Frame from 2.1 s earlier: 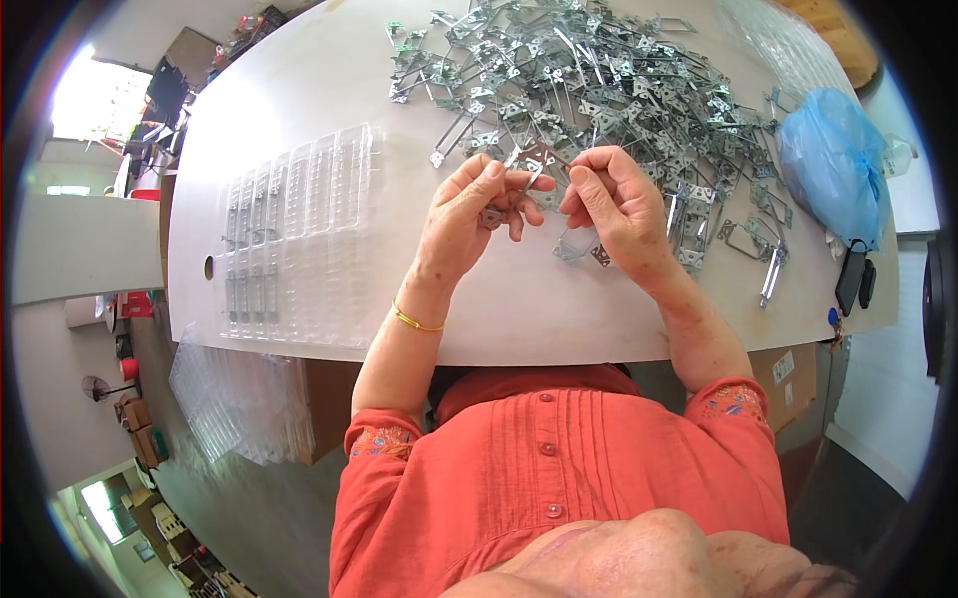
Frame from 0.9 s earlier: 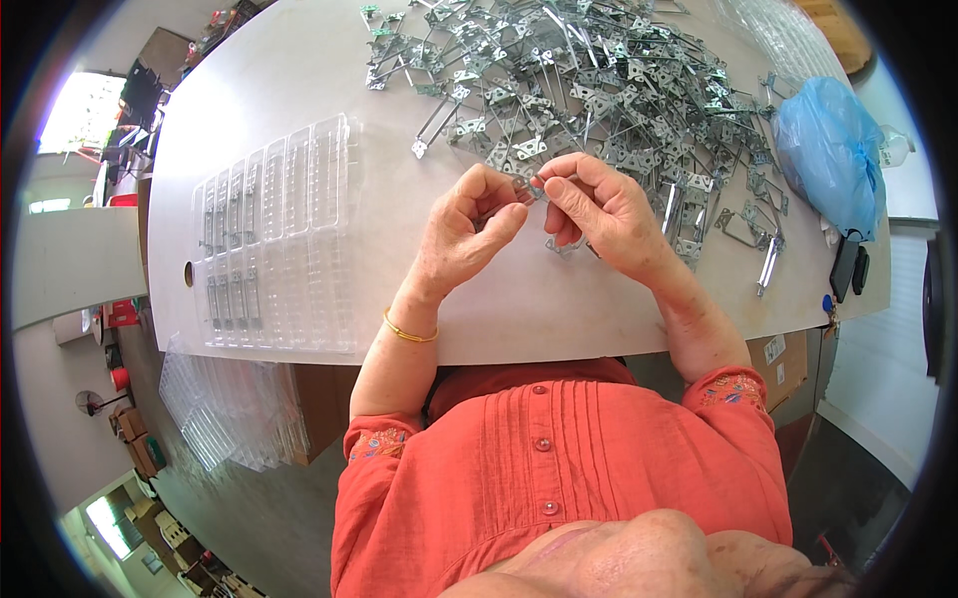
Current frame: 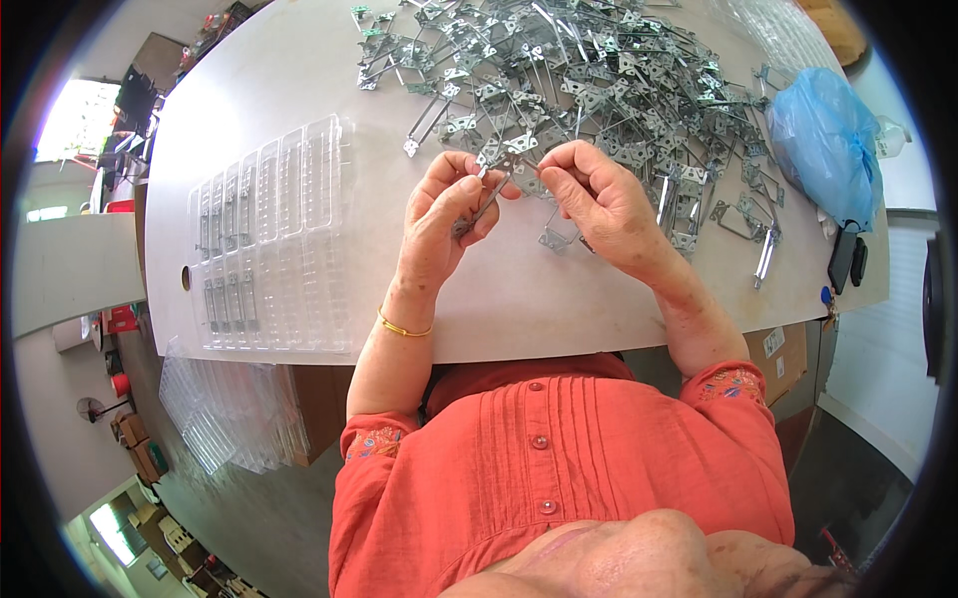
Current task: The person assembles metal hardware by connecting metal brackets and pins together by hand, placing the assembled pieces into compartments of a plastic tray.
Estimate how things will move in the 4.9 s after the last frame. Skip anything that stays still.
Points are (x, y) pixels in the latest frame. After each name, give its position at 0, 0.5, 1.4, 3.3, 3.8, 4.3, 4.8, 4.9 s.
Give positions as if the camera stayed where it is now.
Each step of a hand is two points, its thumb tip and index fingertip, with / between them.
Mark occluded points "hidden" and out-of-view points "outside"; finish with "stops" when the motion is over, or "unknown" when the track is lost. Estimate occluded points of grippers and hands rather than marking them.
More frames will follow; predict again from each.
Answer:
metal frame bracket: (481, 203) (495, 195) (499, 188) (488, 183) (511, 190) (504, 180) (506, 191) (509, 190)
left hand: (472, 178)/(474, 169) (496, 198)/(491, 184) (481, 181)/(483, 176) (474, 205)/(473, 140) (487, 185)/(507, 211) (489, 184)/(508, 184) (512, 204)/(511, 210) (513, 206)/(512, 211)
right hand: (548, 175)/(546, 175) (546, 172)/(540, 176) (547, 175)/(537, 179) (559, 173)/(553, 169) (553, 183)/(556, 174) (555, 172)/(559, 167) (551, 175)/(546, 156) (551, 175)/(544, 165)

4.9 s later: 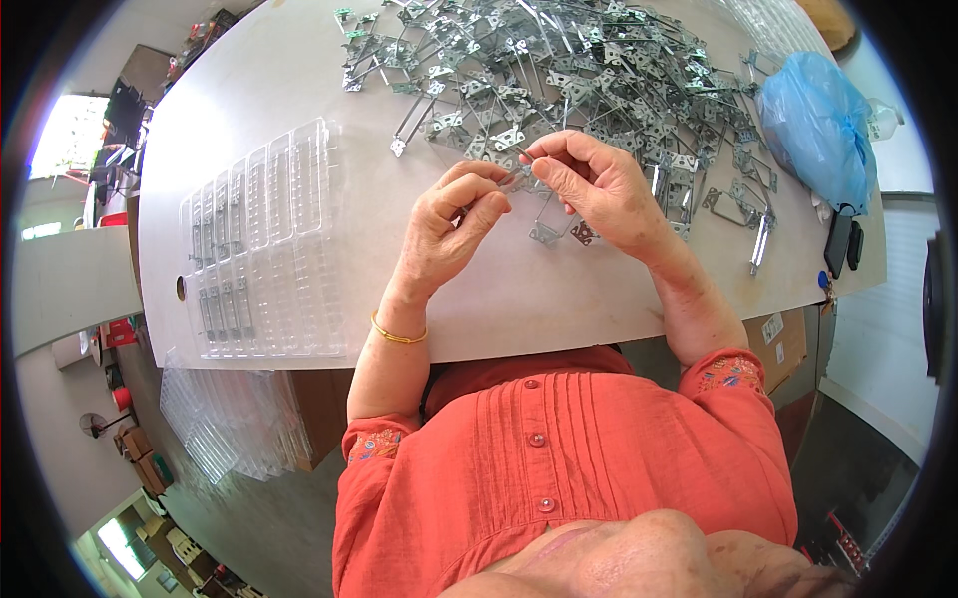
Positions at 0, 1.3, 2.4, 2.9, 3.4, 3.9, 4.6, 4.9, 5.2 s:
metal frame bracket: (498, 185) (492, 178) (482, 174) (498, 180) (500, 181) (502, 182) (458, 180) (436, 185) (407, 180)
left hand: (502, 201)/(501, 207) (480, 185)/(495, 187) (465, 173)/(490, 175) (488, 189)/(497, 198) (494, 200)/(499, 201) (481, 186)/(490, 190) (447, 225)/(425, 148) (414, 219)/(419, 151) (378, 210)/(403, 150)
right hand: (539, 168)/(532, 159) (543, 159)/(537, 155) (541, 167)/(539, 171) (535, 171)/(532, 183) (538, 175)/(535, 185) (533, 185)/(527, 176) (506, 143)/(499, 154) (488, 161)/(483, 174) (478, 178)/(478, 191)

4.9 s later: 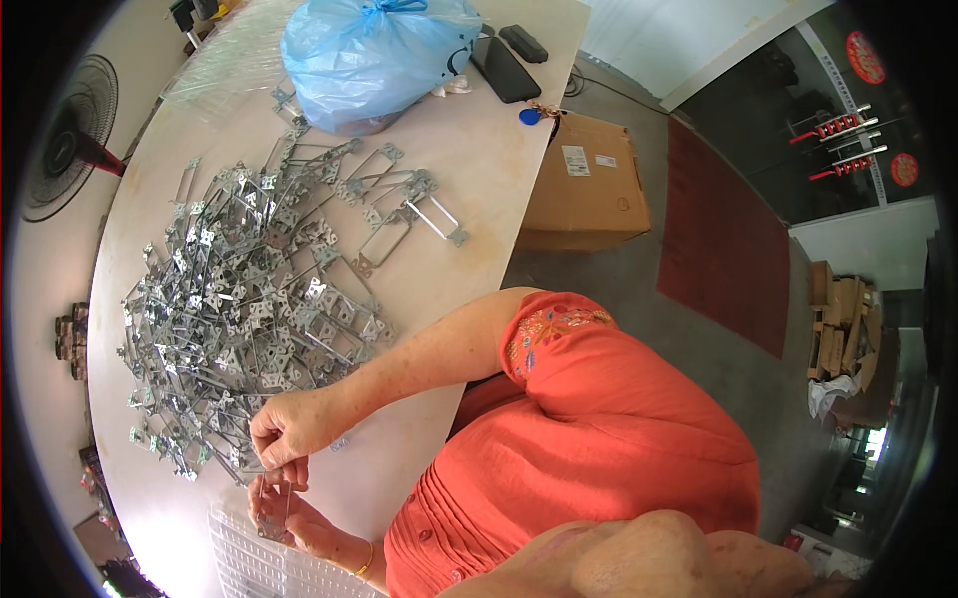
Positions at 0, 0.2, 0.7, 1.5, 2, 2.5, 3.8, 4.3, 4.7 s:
metal frame bracket: (272, 502) (265, 509) (279, 497) (299, 475) (280, 467) (295, 456) (279, 469) (290, 465) (317, 458)
left hand: (290, 526)/(248, 491) (277, 542)/(245, 495) (258, 510)/(269, 475) (269, 480)/(290, 449) (277, 474)/(289, 450) (301, 456)/(297, 451) (281, 479)/(286, 454) (293, 477)/(294, 451) (324, 469)/(319, 451)
right hand: (265, 464)/(275, 468) (274, 478)/(285, 478) (274, 472)/(273, 468) (287, 448)/(290, 449) (290, 444)/(275, 438) (290, 452)/(290, 448) (287, 441)/(288, 439) (284, 446)/(288, 444) (284, 443)/(303, 443)

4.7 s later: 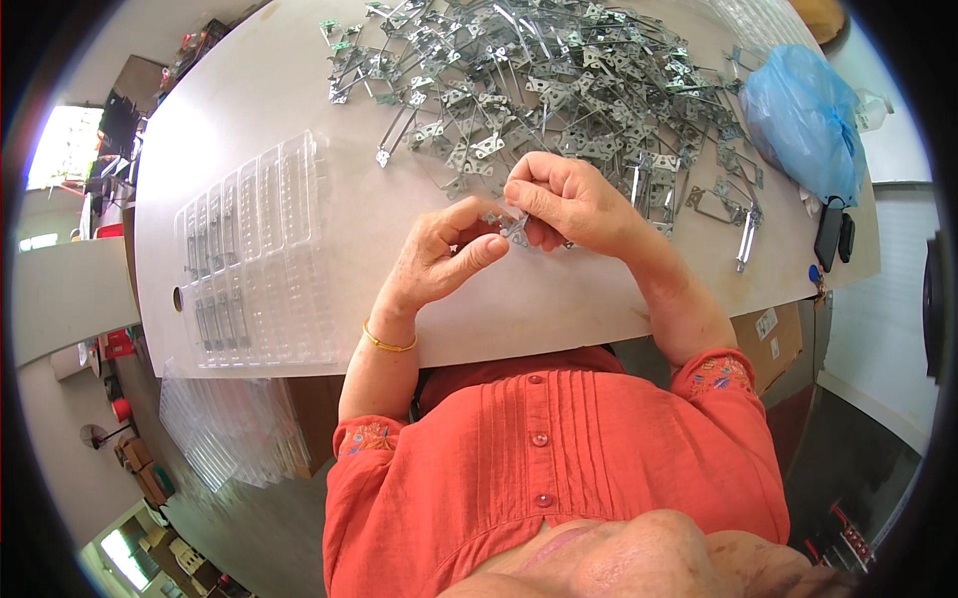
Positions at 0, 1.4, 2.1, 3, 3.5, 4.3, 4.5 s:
metal frame bracket: (506, 227) (478, 195) (476, 213) (419, 208) (229, 316) (251, 312) (253, 318)
small metal pin: hidden (491, 191) hidden (476, 239) (468, 239) (468, 248) (464, 250)
left hand: (506, 241)/(504, 225) (488, 209)/(482, 201) (501, 213)/(485, 172) (439, 220)/(449, 236) (241, 322)/(240, 330) (256, 325)/(250, 333) (256, 316)/(249, 324)
right hand: (513, 184)/(513, 205) (504, 197)/(503, 211) (510, 185)/(505, 182) (484, 234)/(477, 226) (478, 238)/(475, 228) (478, 246)/(474, 238) (478, 249)/(473, 241)

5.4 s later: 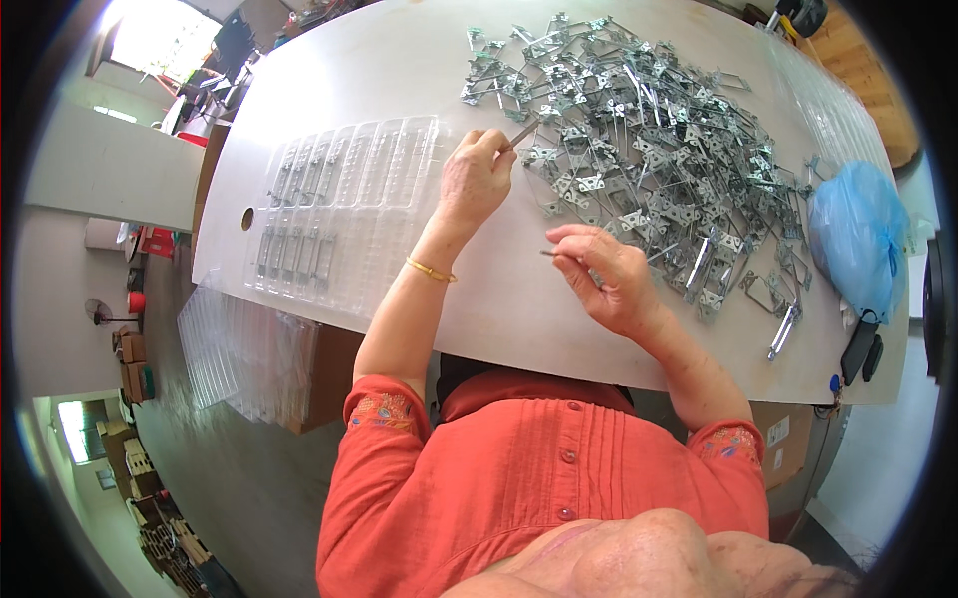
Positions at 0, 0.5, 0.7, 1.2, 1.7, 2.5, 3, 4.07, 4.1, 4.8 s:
metal frame bracket: (518, 138) (572, 218) (575, 216) (573, 210) (563, 215) (587, 221) (594, 236) (565, 215) (566, 215) (577, 207)
small metal pin: (546, 253) (598, 192) (601, 193) (604, 193) (595, 199) (607, 205) (615, 209) (595, 210) stops
left hand: (511, 154)/(508, 150) (553, 225)/(558, 230) (557, 216)/(562, 210) (565, 195)/(577, 228) (557, 202)/(566, 237) (583, 234)/(567, 240) (594, 252)/(577, 247) (558, 216)/(555, 247) stops
right hand: (560, 259)/(563, 250) (607, 212)/(607, 204) (606, 211)/(607, 202) (614, 206)/(614, 196) (602, 217)/(605, 209) (608, 218)/(604, 205) (621, 217)/(616, 209) (606, 226)/(602, 221) (606, 227)/(603, 222) (608, 220)/(606, 212)

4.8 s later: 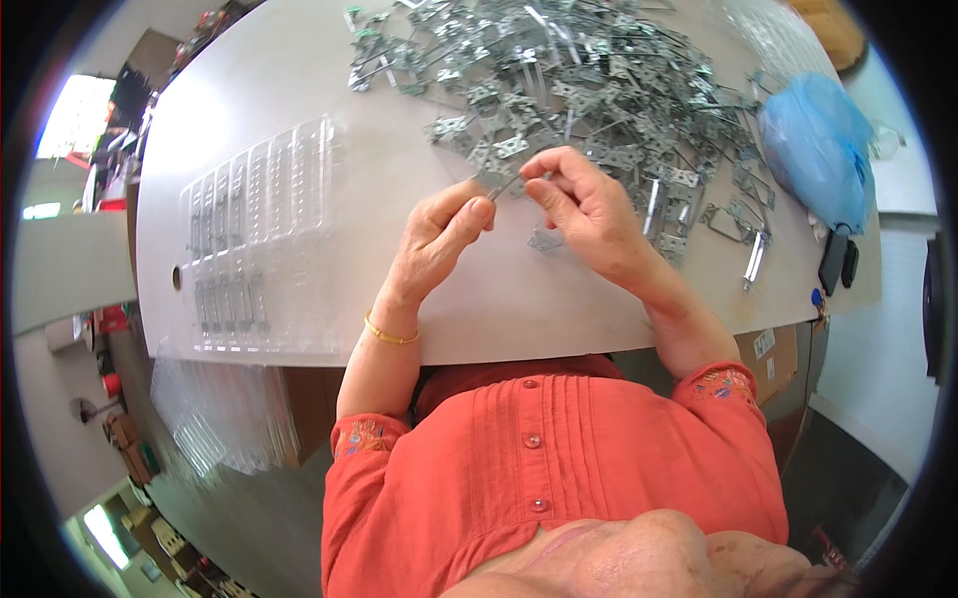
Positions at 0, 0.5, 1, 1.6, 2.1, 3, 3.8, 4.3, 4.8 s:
metal frame bracket: (494, 185) (476, 212) (470, 192) (391, 144) (407, 131) hidden (495, 179) (505, 163) (512, 167)
small metal pin: (522, 179) hidden hidden hidden hidden hidden (549, 144) (533, 156) (530, 154)
left hand: (483, 199)/(482, 228) (452, 226)/(445, 253) (464, 192)/(451, 227) (411, 118)/(402, 139) (445, 102)/(435, 129) (489, 124)/(482, 167) (477, 153)/(493, 190) (504, 168)/(511, 203) (513, 181)/(518, 200)
right hand: (534, 187)/(530, 179) (500, 189)/(491, 207) (529, 133)/(536, 132) (520, 137)/(525, 130) (526, 123)/(532, 117) (516, 139)/(525, 136) (560, 161)/(557, 148) (550, 173)/(550, 162) (543, 170)/(546, 166)

